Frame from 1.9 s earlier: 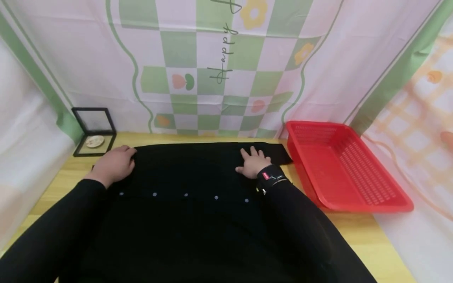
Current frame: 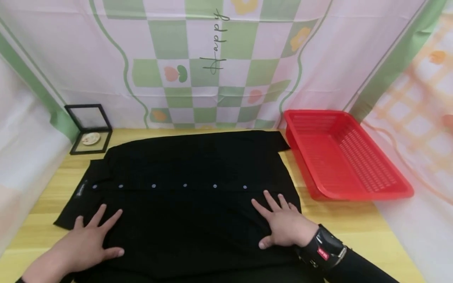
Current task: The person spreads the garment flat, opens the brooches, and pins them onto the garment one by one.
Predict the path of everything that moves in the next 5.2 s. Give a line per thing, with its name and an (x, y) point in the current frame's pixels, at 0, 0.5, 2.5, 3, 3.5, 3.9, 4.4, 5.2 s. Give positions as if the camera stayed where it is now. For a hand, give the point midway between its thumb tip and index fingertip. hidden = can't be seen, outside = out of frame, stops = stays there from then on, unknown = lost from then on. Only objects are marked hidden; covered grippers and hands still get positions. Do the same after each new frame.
right hand: (263, 221) (279, 240) (284, 246) (276, 254) (322, 272) outside (301, 270) (257, 215)

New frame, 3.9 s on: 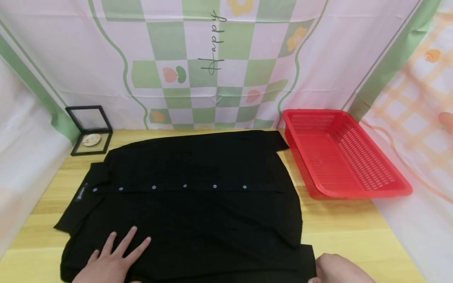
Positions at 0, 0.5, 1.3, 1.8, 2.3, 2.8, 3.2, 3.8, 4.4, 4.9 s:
left hand: (160, 261) (157, 262) (159, 209) (157, 196) (151, 183) (146, 161) (151, 161) (151, 163) (152, 161) (142, 182)
right hand: outside (300, 268) (255, 214) (266, 206) (261, 191) (252, 171) (253, 154) (253, 145) (248, 160) (256, 185)

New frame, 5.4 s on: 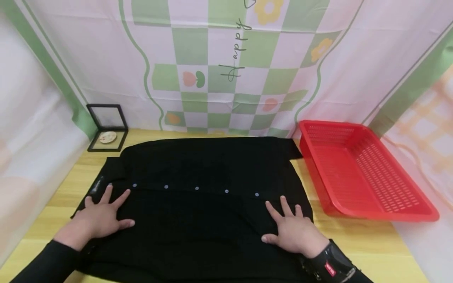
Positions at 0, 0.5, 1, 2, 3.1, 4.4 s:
left hand: (142, 205) (135, 209) (138, 222) (144, 250) stops
right hand: (274, 220) (285, 249) (310, 253) (304, 198) (305, 191) (300, 246)

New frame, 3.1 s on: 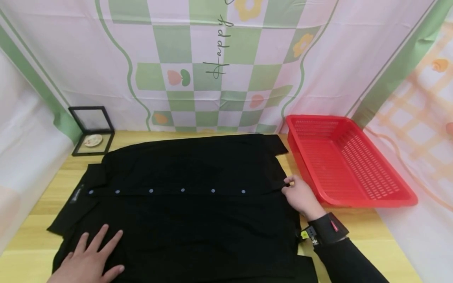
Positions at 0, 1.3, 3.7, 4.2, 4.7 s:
left hand: (135, 251) (135, 251) (104, 247) unknown
right hand: (293, 185) (290, 238) (288, 260) stops

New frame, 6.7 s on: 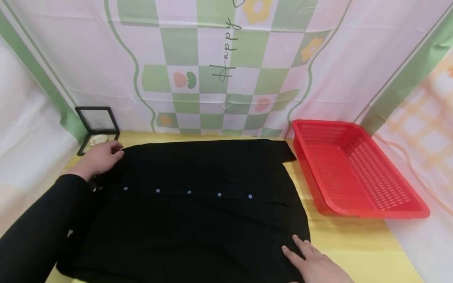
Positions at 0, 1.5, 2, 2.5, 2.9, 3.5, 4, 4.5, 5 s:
round cream brooch: (98, 140) (98, 140) (95, 138) (92, 136) (111, 130) (171, 159) (208, 189) (220, 197) (224, 202)
left hand: (133, 149) (118, 140) unknown
right hand: (292, 267) (249, 149) (250, 158) (252, 163) (245, 170) (233, 175) (224, 184) (229, 187) (231, 193)

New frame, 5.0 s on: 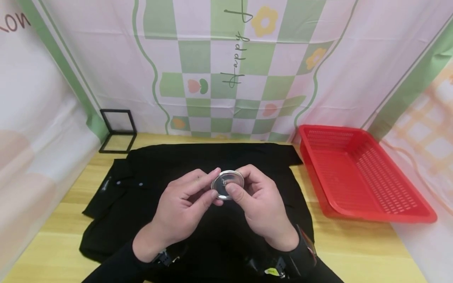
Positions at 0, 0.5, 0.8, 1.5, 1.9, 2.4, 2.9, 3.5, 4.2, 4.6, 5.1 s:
round cream brooch: (228, 185) (229, 184) (227, 188) (215, 189) (222, 181) (209, 185) (198, 206) (183, 213) (161, 228) (141, 225) (130, 226)
left hand: (229, 183) (231, 183) (231, 185) (218, 182) (225, 197) (214, 197) (191, 206) (145, 217) (139, 211) (139, 209) (139, 207)
right hand: (236, 184) (238, 188) (239, 191) (232, 190) (234, 194) (224, 202) (215, 203) (198, 210) (174, 221) (156, 221) (146, 225)

